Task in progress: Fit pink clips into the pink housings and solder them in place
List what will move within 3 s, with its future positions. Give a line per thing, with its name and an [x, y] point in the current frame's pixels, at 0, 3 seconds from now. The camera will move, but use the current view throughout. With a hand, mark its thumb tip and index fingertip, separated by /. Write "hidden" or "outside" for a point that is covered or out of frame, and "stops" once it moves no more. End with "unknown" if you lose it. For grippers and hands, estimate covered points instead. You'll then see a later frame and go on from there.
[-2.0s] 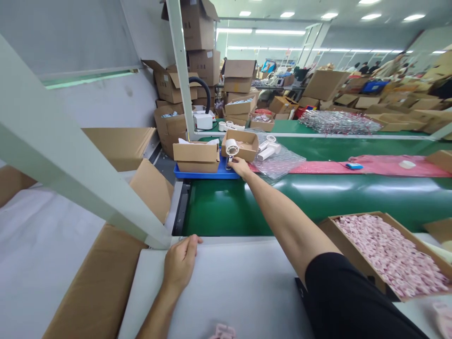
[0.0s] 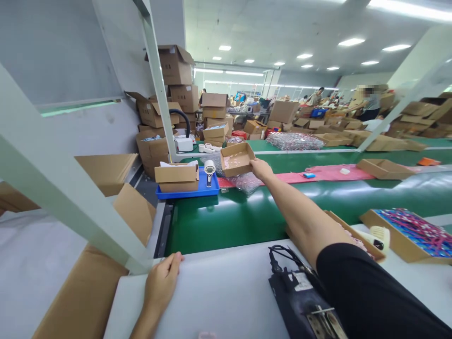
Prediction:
left hand: [179, 253]/[182, 265] outside

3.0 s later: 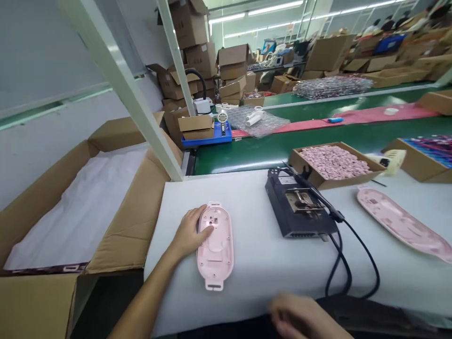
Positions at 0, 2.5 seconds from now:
left hand: [212, 225]/[207, 206] [201, 227]/[205, 212]

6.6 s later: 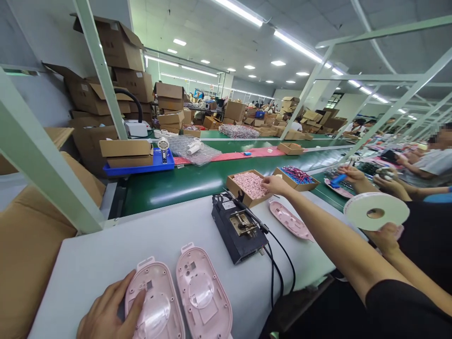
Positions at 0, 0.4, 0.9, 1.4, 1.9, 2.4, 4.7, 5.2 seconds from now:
pink oval housing: [155, 306] [155, 333] [159, 334] [159, 333] [160, 333] [157, 335] outside [162, 320]
pink oval housing: [203, 294] [203, 294] [206, 306] [209, 306] [208, 304] [208, 306] [206, 295] [206, 295]
left hand: [138, 289]/[134, 275] [139, 292]/[136, 276] [141, 295]/[142, 276] [142, 295]/[142, 276] [143, 294]/[143, 277] [140, 296]/[140, 275] [178, 321]/[174, 279] [154, 277]/[144, 258]
right hand: [258, 185]/[262, 186] [235, 210]/[231, 209] [194, 271]/[182, 276] [194, 266]/[189, 266] [192, 273]/[192, 275] [193, 263]/[191, 263] unknown

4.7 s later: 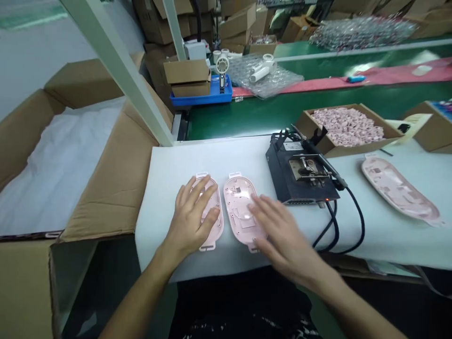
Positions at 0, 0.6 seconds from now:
left hand: [218, 206]/[218, 182] [204, 178]/[198, 165]

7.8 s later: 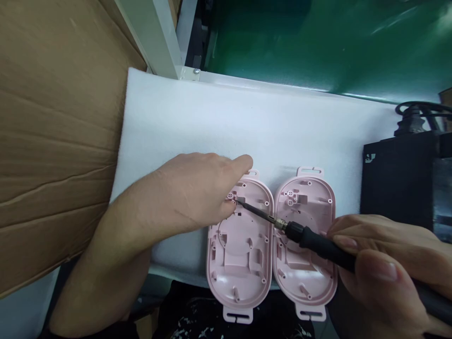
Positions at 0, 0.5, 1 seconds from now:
pink oval housing: [240, 247] [239, 254] [268, 284]
left hand: [230, 200]/[230, 188] [234, 208]/[232, 190] [323, 249]/[296, 222]

